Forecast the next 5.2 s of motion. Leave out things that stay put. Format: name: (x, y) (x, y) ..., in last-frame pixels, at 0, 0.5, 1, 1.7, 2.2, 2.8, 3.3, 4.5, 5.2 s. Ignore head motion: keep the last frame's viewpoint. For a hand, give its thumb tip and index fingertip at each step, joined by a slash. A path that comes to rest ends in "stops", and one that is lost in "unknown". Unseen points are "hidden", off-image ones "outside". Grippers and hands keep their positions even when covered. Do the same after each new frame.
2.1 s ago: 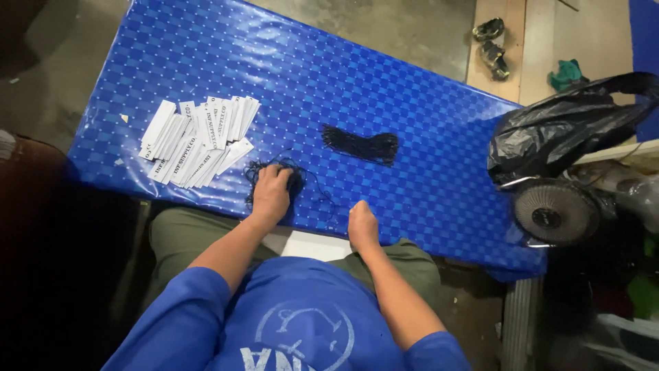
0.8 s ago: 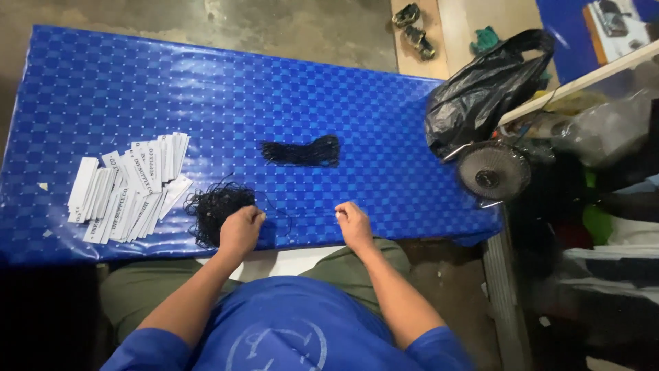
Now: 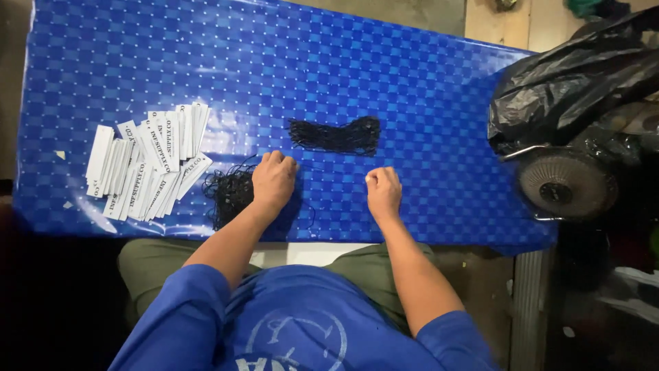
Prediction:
thin black string: hidden hidden hidden (302, 215) (301, 211) (299, 228) (306, 230) (332, 167) (334, 163)
left hand: (294, 166)/(288, 169) (296, 183)/(293, 162) (314, 185)/(298, 158) (270, 204)/(274, 202) (277, 219)/(278, 218) (298, 244)/(298, 239) (301, 232)/(305, 210) (296, 164)/(290, 165) (298, 180)/(298, 157)
right hand: (370, 178)/(371, 180) (372, 189)/(376, 177) (357, 186)/(373, 169) (327, 211)/(326, 198) (326, 227)/(325, 216) (304, 230)/(299, 232) (310, 232)/(307, 226) (368, 175)/(369, 172) (370, 183)/(368, 167)

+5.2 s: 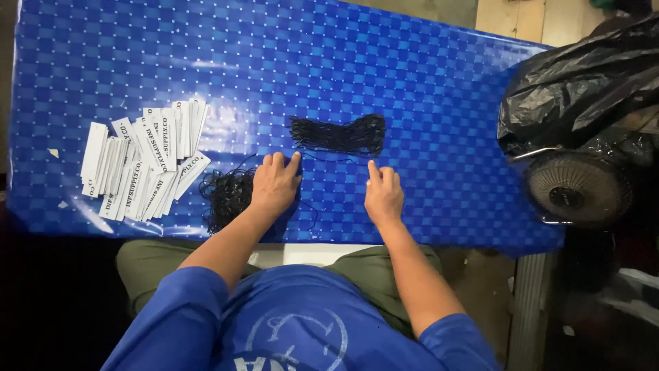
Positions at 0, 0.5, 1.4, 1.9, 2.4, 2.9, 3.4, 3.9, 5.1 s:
thin black string: hidden hidden hidden (279, 180) (310, 204) (326, 205) (332, 164) (332, 162) hidden
left hand: (298, 177)/(297, 153) (302, 174)/(297, 145) (267, 224)/(262, 189) (267, 229)/(261, 193) (327, 227)/(323, 197) (289, 205)/(284, 208) (289, 161)/(286, 161) (301, 196)/(291, 167) (288, 169)/(286, 145)
right hand: (372, 181)/(371, 164) (366, 177)/(376, 156) (298, 201)/(295, 188) (282, 177)/(289, 184) (323, 199)/(320, 205) (361, 213)/(359, 207) (372, 175)/(371, 166) (355, 189)/(365, 172) (348, 192)/(366, 172)

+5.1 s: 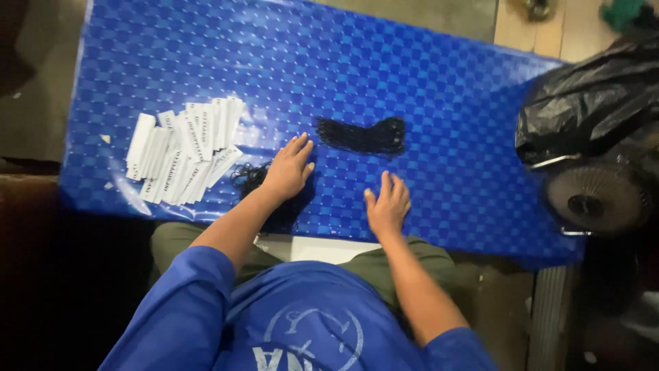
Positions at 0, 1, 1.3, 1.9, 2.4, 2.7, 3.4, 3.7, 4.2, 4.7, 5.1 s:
thin black string: hidden (315, 210) (322, 217) (340, 193) (347, 180) (352, 167) (355, 159) (355, 157) (357, 163) stops
left hand: (312, 166)/(311, 144) (267, 197)/(272, 188) (314, 221)/(322, 189) (299, 179)/(295, 177) (307, 167)/(301, 171) (311, 162)/(306, 163) (316, 160)/(311, 165) (316, 157)/(312, 162) (311, 168)/(317, 152) (330, 193)/(319, 163) (333, 190)/(319, 158)
right hand: (367, 192)/(385, 173) (337, 210)/(341, 212) (332, 210)/(335, 207) (388, 193)/(387, 189) (387, 190)/(387, 188) (390, 178)/(389, 175) (392, 175)/(393, 156) (391, 177)/(392, 157) (400, 182)/(402, 171) (382, 193)/(391, 179) (377, 193)/(393, 175)

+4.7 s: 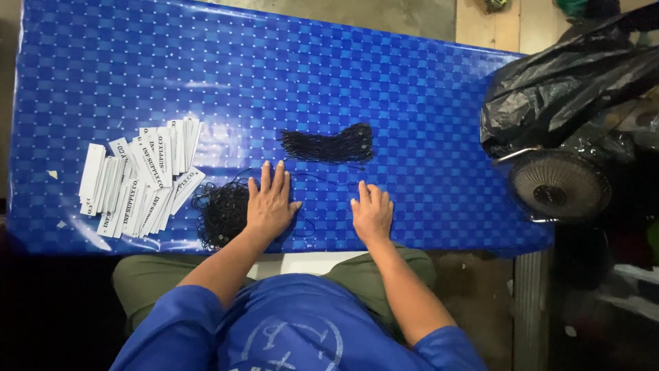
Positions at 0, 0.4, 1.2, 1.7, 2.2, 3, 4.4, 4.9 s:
thin black string: hidden hidden hidden hidden (280, 223) (310, 224) (317, 173) (321, 167)
left hand: (300, 204)/(286, 175) (303, 201)/(286, 170) (270, 171)/(271, 157) (256, 244)/(249, 216) (260, 244)/(255, 217) (309, 210)/(307, 205) (281, 172)/(275, 176) (285, 164)/(280, 169)
right hand: (354, 199)/(361, 184) (349, 199)/(363, 180) (335, 202)/(342, 183) (285, 215)/(287, 205) (300, 217)/(301, 218) (328, 213)/(323, 210) (361, 177)/(356, 166) (362, 177)/(359, 163)

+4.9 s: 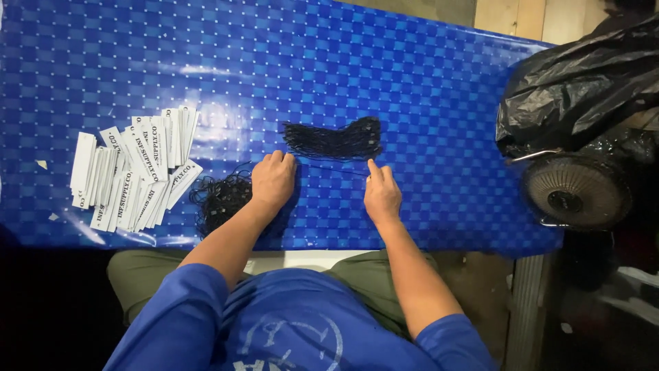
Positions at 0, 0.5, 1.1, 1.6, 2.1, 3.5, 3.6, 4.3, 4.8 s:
tangled clump of black strings: (227, 204) (227, 204) (227, 204) (227, 204) (227, 204) (227, 204) (227, 204) (250, 206) (256, 214)
left hand: (292, 162)/(287, 167) (294, 182)/(293, 164) (315, 191)/(301, 161) (305, 187)/(296, 162) (271, 207)/(259, 184) (256, 237)/(248, 202) (254, 235)/(250, 203) (249, 218)/(243, 206) (243, 213)/(242, 200)
right hand: (372, 177)/(370, 162) (377, 189)/(377, 176) (365, 185)/(374, 169) (370, 189)/(379, 171) outside (288, 241)/(287, 227) (290, 240)/(294, 234) (314, 233)/(314, 227) (323, 230)/(321, 227)

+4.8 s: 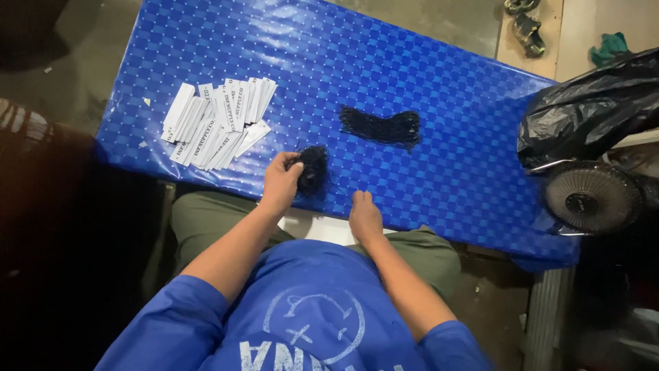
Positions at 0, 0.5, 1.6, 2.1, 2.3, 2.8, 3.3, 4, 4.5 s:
tangled clump of black strings: (310, 170) (302, 173) (301, 166) (299, 165) (298, 169) (291, 163) stops
thin black string: (341, 189) (340, 190) (345, 185) (344, 186) (342, 192) (356, 192) (354, 196) (361, 172) (370, 153)
left hand: (300, 165)/(300, 157) (283, 168)/(290, 169) (283, 168)/(278, 152) (283, 174)/(285, 157) (285, 187)/(283, 159) (338, 195)/(335, 193) (319, 177)/(319, 176) (327, 157)/(323, 160) (326, 150)/(328, 139)
right hand: (358, 207)/(356, 204) (363, 201)/(360, 200) (369, 203)/(364, 199) (366, 205)/(361, 202) (366, 205)/(362, 201) (375, 195)/(374, 190) (392, 199)/(392, 199) (396, 185)/(396, 185) (411, 171)/(410, 167)

